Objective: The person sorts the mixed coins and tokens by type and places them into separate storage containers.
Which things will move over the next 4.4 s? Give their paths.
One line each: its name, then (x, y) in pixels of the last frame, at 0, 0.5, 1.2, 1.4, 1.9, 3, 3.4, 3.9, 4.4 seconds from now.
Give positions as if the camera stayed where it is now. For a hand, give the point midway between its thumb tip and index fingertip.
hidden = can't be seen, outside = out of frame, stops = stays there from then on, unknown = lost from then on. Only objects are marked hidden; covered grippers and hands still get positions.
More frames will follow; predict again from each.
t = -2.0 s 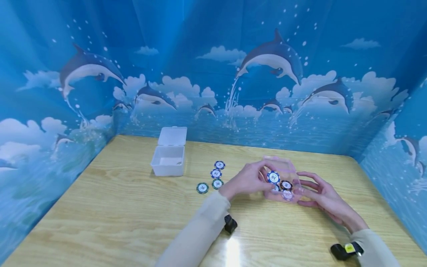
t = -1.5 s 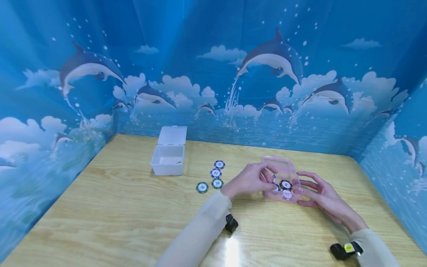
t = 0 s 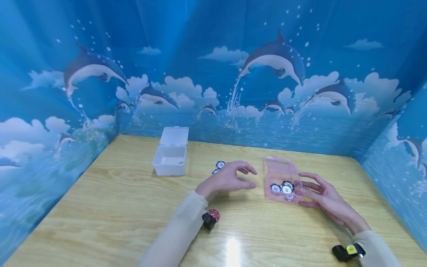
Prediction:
red poker chip: (213, 215) (213, 215) (213, 215) (213, 215) (213, 215) (212, 213) (212, 213) (213, 210) (220, 191)
left hand: (256, 181) (248, 184) (228, 193) (224, 200) (214, 215) (211, 215) (212, 215) (214, 213) (222, 196)

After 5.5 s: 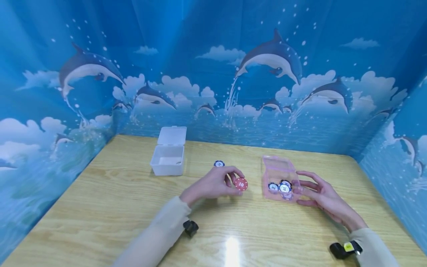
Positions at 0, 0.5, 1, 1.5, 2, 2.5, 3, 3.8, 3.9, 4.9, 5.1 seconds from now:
red poker chip: (241, 184) (253, 181) (264, 179) (273, 178) (275, 180) (271, 186) stops
left hand: (242, 188) (256, 184) (266, 182) (274, 181) (275, 183) (275, 183) (273, 183) (255, 181) (253, 181) (221, 183) (218, 185)

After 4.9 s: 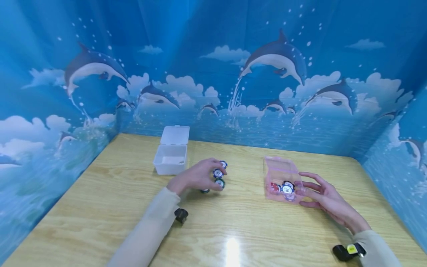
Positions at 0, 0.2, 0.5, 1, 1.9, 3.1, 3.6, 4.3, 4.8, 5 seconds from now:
green and white poker chip: (220, 183) (220, 183) (220, 183) (219, 184) (220, 185) (223, 183) (232, 177) (253, 177) (264, 176) (270, 176)
left hand: (224, 183) (221, 185) (220, 186) (220, 186) (220, 188) (224, 187) (234, 180) (254, 180) (266, 180) (271, 180)

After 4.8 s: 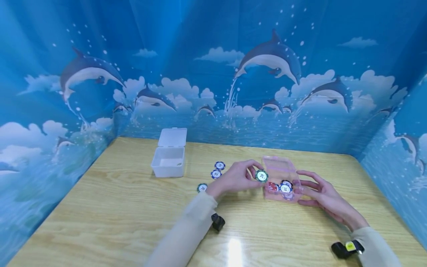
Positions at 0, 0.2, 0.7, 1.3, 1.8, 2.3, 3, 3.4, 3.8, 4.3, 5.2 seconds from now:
green and white poker chip: (262, 176) (267, 176) (274, 177) (273, 185) stops
left hand: (263, 179) (269, 180) (276, 180) (275, 180) (271, 179) (263, 175) (247, 171) (235, 164) (228, 161) (222, 164) (222, 165)

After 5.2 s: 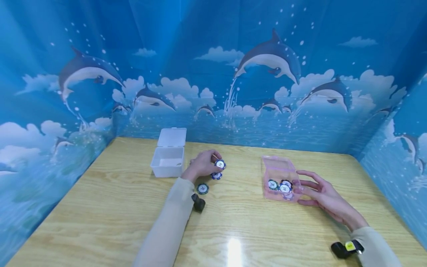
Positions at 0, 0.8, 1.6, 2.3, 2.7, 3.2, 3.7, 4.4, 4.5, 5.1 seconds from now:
blue and white poker chip: (220, 164) (219, 166) (220, 164) (224, 157) (229, 158) (235, 159) (245, 161) (262, 169) (264, 170) (270, 175)
left hand: (221, 165) (221, 167) (221, 165) (225, 158) (230, 159) (236, 161) (246, 164) (263, 171) (266, 172) (272, 177)

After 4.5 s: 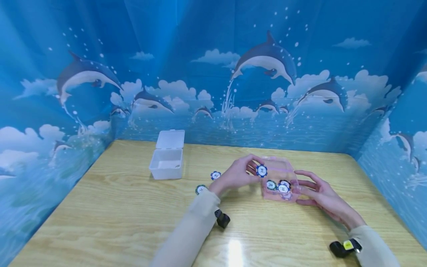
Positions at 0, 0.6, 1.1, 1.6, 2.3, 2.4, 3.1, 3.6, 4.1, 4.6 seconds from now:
blue and white poker chip: (262, 171) (268, 175) (274, 193) stops
left hand: (263, 172) (270, 177) (270, 179) (268, 178) (253, 174) (251, 173) (230, 171) (220, 174) (217, 177) (217, 177)

